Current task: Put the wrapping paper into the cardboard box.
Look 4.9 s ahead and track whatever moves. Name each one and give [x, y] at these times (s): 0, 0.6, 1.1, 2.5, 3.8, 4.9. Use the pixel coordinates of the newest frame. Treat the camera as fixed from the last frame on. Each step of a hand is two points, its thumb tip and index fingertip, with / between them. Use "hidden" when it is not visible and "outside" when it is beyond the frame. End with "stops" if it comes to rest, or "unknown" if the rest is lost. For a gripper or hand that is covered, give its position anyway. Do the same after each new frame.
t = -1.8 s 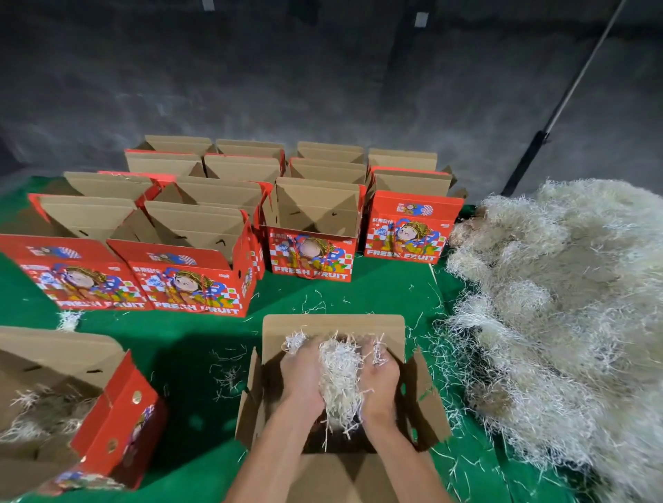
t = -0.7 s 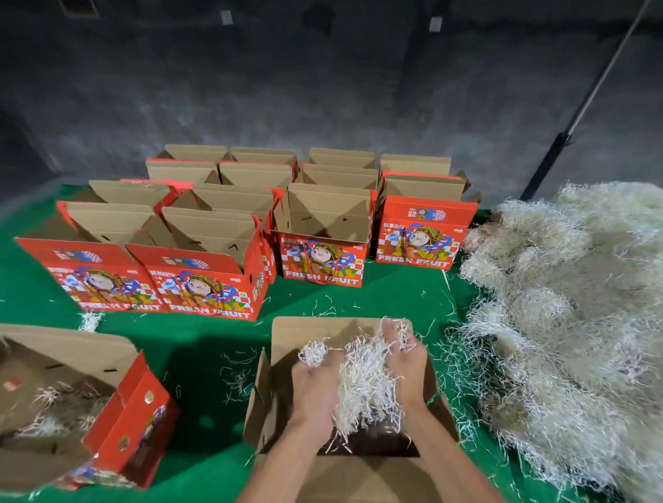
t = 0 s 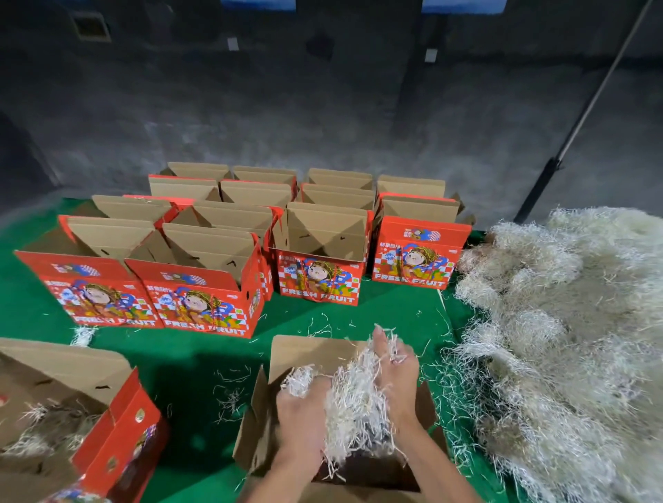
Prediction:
bunch of white shredded paper: [356, 404] [357, 402] [320, 400] [327, 367] [346, 373] [360, 382]
left hand: [323, 376]/[307, 393] [325, 392]/[314, 391] [309, 331]/[298, 341] [294, 335]/[292, 341] [307, 310]/[287, 325] [305, 353]/[298, 351]
right hand: [376, 334]/[375, 354] [379, 315]/[372, 344] [337, 379]/[336, 402] [354, 376]/[354, 364] [361, 353]/[367, 379] [411, 302]/[414, 343]

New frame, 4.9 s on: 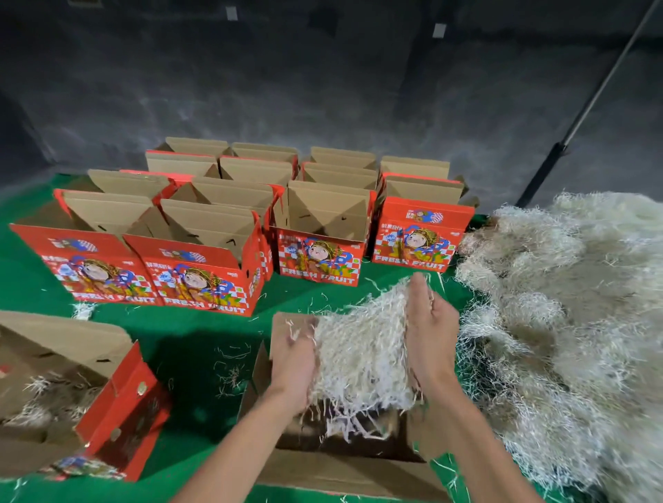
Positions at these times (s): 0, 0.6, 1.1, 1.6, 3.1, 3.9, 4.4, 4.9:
bunch of white shredded paper: [362, 358] [337, 362] [340, 342] [360, 327] [358, 340] hidden hidden [339, 370]
left hand: [307, 330]/[300, 328] [280, 298]/[283, 296] [290, 295]/[301, 286] [300, 309]/[299, 312] [272, 293]/[310, 301] unknown
right hand: [416, 279]/[418, 319] [387, 325]/[386, 367] [396, 291]/[396, 324] [419, 239]/[417, 283] [418, 315]/[403, 332] [430, 304]/[399, 331] unknown

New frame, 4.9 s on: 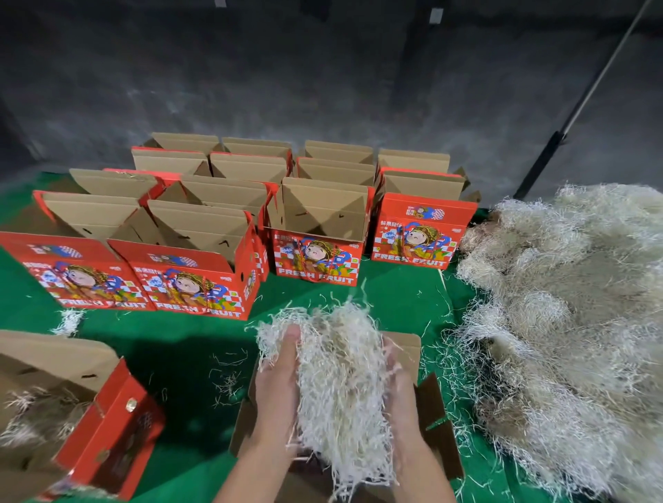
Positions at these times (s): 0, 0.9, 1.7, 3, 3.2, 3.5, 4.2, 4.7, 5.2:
bunch of white shredded paper: [340, 389] [348, 344] [341, 326] [337, 344] [357, 342] [344, 347] [333, 329] [346, 339] [349, 336]
left hand: [297, 324]/[308, 339] [335, 295]/[304, 314] [329, 258]/[323, 289] [303, 269]/[286, 284] [319, 302]/[318, 317] [302, 289]/[323, 305] [313, 302]/[299, 299] [332, 287]/[321, 298] [325, 288]/[317, 306]
right hand: [377, 346]/[356, 338] [368, 302]/[367, 351] [368, 299]/[367, 351] [378, 321]/[364, 358] [411, 282]/[410, 322] [404, 283]/[387, 311] [340, 295]/[342, 321] [363, 287]/[356, 317] [379, 280]/[385, 295]

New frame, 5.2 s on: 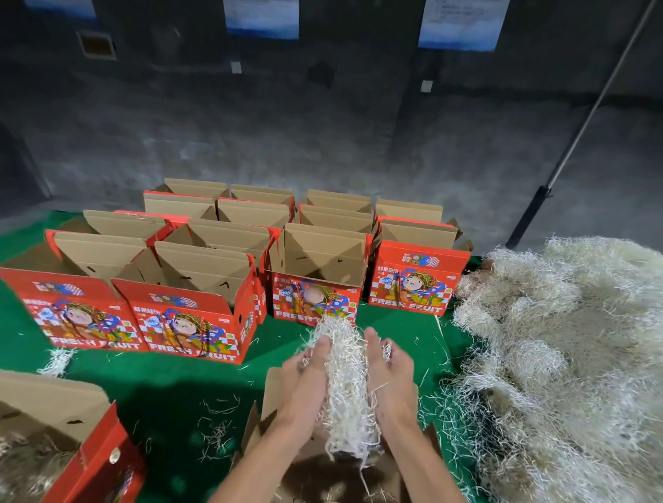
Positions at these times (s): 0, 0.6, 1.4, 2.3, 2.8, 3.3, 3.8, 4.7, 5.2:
bunch of white shredded paper: [347, 384] [354, 386] [327, 396] [359, 397] [337, 404] [321, 398] [354, 387] [345, 415] [337, 410]
left hand: [324, 333]/[315, 351] [334, 330]/[334, 357] [302, 314]/[306, 357] [319, 373]/[321, 392] [284, 340]/[281, 360] [272, 323]/[265, 326] [289, 364]/[295, 381] [284, 312]/[297, 333] [285, 299]/[282, 336]
right hand: [377, 327]/[383, 341] [376, 338]/[370, 356] [365, 364]/[367, 403] [397, 317]/[397, 351] [389, 353]/[390, 391] [371, 366]/[381, 412] [418, 312]/[417, 344] [383, 325]/[378, 362] [390, 324]/[384, 365]

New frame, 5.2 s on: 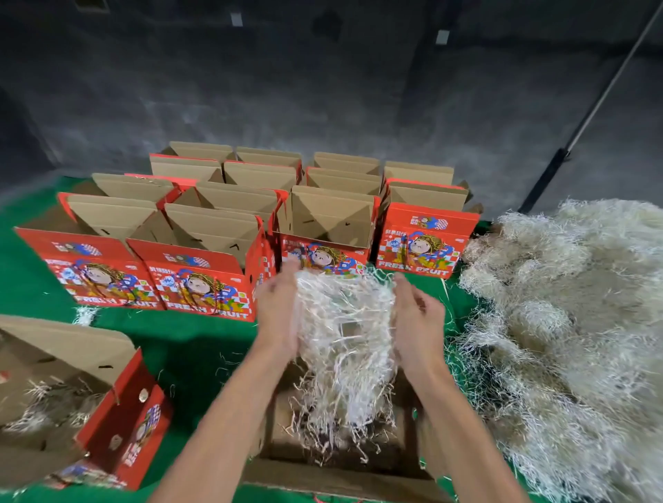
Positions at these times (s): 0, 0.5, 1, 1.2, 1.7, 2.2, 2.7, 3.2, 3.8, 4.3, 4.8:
bunch of white shredded paper: [345, 353] [364, 357] [352, 380] [336, 364] [339, 367] [363, 357] [347, 370] [330, 391] [313, 421] [325, 421] [330, 424]
left hand: [294, 251]/[292, 286] [313, 274]/[319, 306] [347, 273]/[333, 324] [306, 255]/[305, 281] [309, 256]/[300, 285] [378, 353]/[368, 337] [367, 321]/[358, 324] [329, 345]/[331, 333] [310, 456]/[321, 423] [326, 393]/[330, 385] [332, 392]/[314, 400]
right hand: [396, 275]/[390, 313] [415, 261]/[399, 270] [398, 257]/[400, 304] [431, 253]/[437, 300] [397, 277]/[402, 315] [404, 258]/[381, 273] [368, 300]/[380, 335] [359, 349]/[368, 375] [343, 447]/[335, 438] [343, 392]/[350, 411] [365, 406]/[382, 402]

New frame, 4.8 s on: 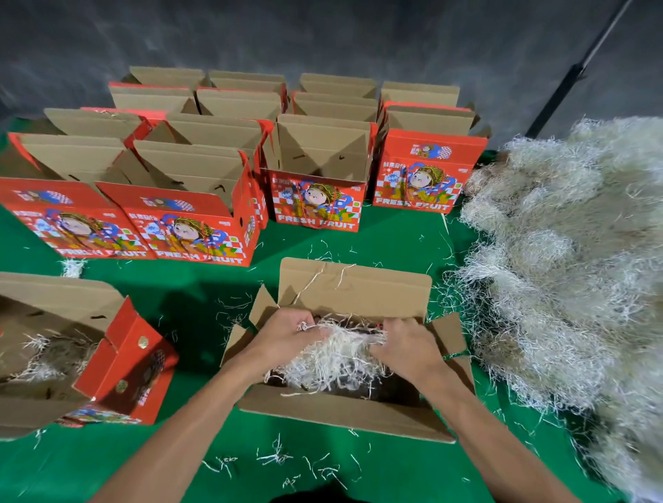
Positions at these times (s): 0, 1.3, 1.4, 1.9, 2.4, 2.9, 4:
bunch of white shredded paper: [334, 359] [339, 365] [343, 362] [342, 364] [344, 369] [332, 374] [349, 381]
left hand: [334, 330]/[316, 338] [308, 359]/[319, 341] [327, 359]/[328, 336] [329, 342]/[320, 340] [298, 353]/[313, 341] [306, 380]/[311, 368] [301, 383]/[301, 352]
right hand: [367, 341]/[384, 336] [369, 349]/[374, 342] [363, 349]/[366, 345] [370, 355]/[386, 354] [373, 343]/[372, 344] [338, 387]/[328, 373] [386, 407]/[394, 398]

